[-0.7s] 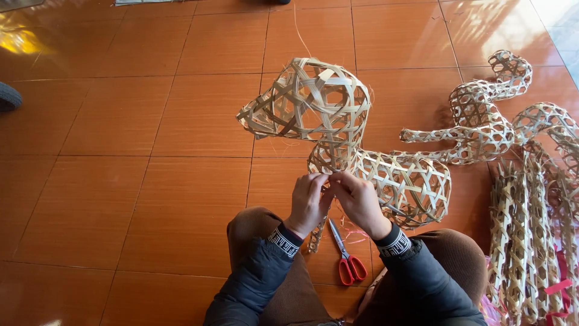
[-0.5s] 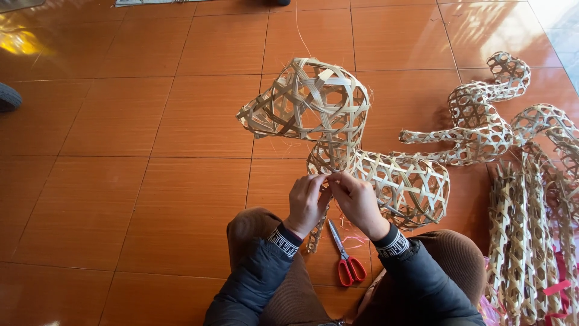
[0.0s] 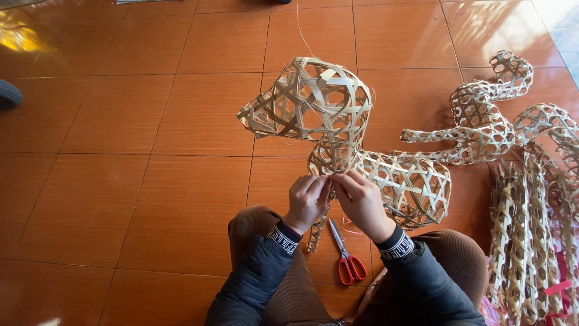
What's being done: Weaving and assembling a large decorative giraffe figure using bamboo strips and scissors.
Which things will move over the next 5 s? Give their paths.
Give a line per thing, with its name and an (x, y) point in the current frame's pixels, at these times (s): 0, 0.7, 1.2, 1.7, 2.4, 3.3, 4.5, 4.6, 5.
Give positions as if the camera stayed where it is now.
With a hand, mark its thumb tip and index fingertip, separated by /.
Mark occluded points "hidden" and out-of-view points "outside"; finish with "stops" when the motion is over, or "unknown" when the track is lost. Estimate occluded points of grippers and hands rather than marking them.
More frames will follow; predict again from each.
woven bamboo giraffe figure: (344, 145) (342, 144) (335, 147) (332, 143) (334, 143) (353, 149) (354, 150) (354, 149) (336, 150)
thin red tying string: hidden (332, 176) (332, 176) (327, 175) (319, 174) hidden hidden hidden (319, 174)
left hand: (333, 179)/(331, 180) (331, 181)/(327, 186) (326, 180)/(325, 186) (327, 179)/(326, 180) (328, 180)/(325, 183) (329, 164)/(330, 163) (329, 166)/(331, 170) (327, 164)/(330, 170) (313, 156)/(315, 163)
right hand: (336, 180)/(330, 178) (343, 174)/(337, 173) (343, 172)/(343, 170) (328, 190)/(322, 187) (328, 171)/(326, 169) (334, 166)/(336, 168) (337, 168)/(337, 167) (337, 168)/(335, 165) (342, 185)/(357, 149)

